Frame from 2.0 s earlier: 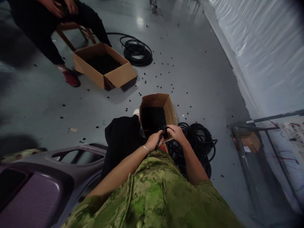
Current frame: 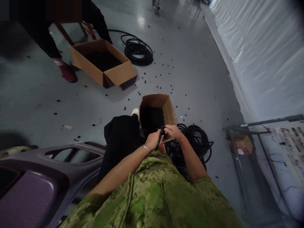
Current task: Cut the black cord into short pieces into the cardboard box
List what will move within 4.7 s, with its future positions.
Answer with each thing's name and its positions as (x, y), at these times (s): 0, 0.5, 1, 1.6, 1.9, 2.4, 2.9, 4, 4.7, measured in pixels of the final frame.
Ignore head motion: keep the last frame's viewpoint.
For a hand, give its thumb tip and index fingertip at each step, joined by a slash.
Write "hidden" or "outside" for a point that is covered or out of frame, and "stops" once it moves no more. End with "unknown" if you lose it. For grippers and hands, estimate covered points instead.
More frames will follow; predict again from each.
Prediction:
black cord: (166, 128) (165, 127) (164, 135) (162, 137) (162, 135) (171, 125) (170, 126) stops
right hand: (165, 129)/(166, 134) (162, 128)/(164, 132) (164, 136)/(163, 139) (159, 138)/(157, 140) (160, 134)/(158, 136) (171, 125)/(168, 126) (170, 126)/(167, 128) (168, 130)/(169, 135) (168, 127)/(168, 132)

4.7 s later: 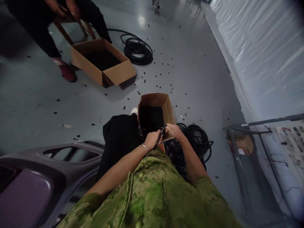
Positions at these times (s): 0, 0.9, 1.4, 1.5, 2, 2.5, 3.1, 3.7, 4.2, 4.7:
black cord: (167, 126) (164, 128) (162, 129) (163, 129) (162, 130) (162, 130) (164, 131) (167, 126) (167, 126) (166, 129)
right hand: (166, 126)/(167, 132) (162, 127)/(162, 130) (161, 129)/(162, 132) (161, 128)/(162, 131) (161, 128)/(161, 130) (160, 130)/(162, 130) (164, 132)/(163, 135) (165, 127)/(164, 127) stops

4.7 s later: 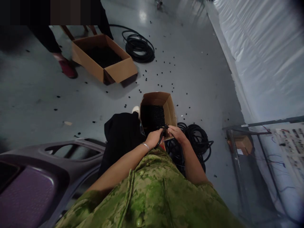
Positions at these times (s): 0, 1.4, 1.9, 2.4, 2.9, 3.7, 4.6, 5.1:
right hand: (168, 128)/(169, 133) (168, 130)/(169, 134) (168, 129)/(171, 133) (168, 129)/(169, 134) (166, 128)/(169, 132) (165, 127)/(167, 131) (164, 133)/(163, 132) (172, 125)/(171, 128)

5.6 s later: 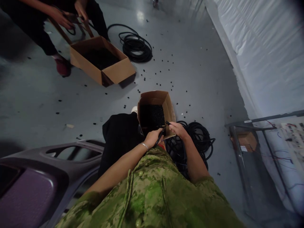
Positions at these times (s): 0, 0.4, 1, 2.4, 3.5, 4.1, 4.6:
black cord: (169, 124) (168, 123) (169, 123) (165, 127) (165, 126) (164, 126) (163, 127)
right hand: (169, 125)/(169, 129) (169, 125)/(169, 128) (169, 124)/(169, 128) (165, 128)/(167, 132) (165, 128)/(167, 132) (163, 126)/(164, 128) (162, 127)/(163, 128)

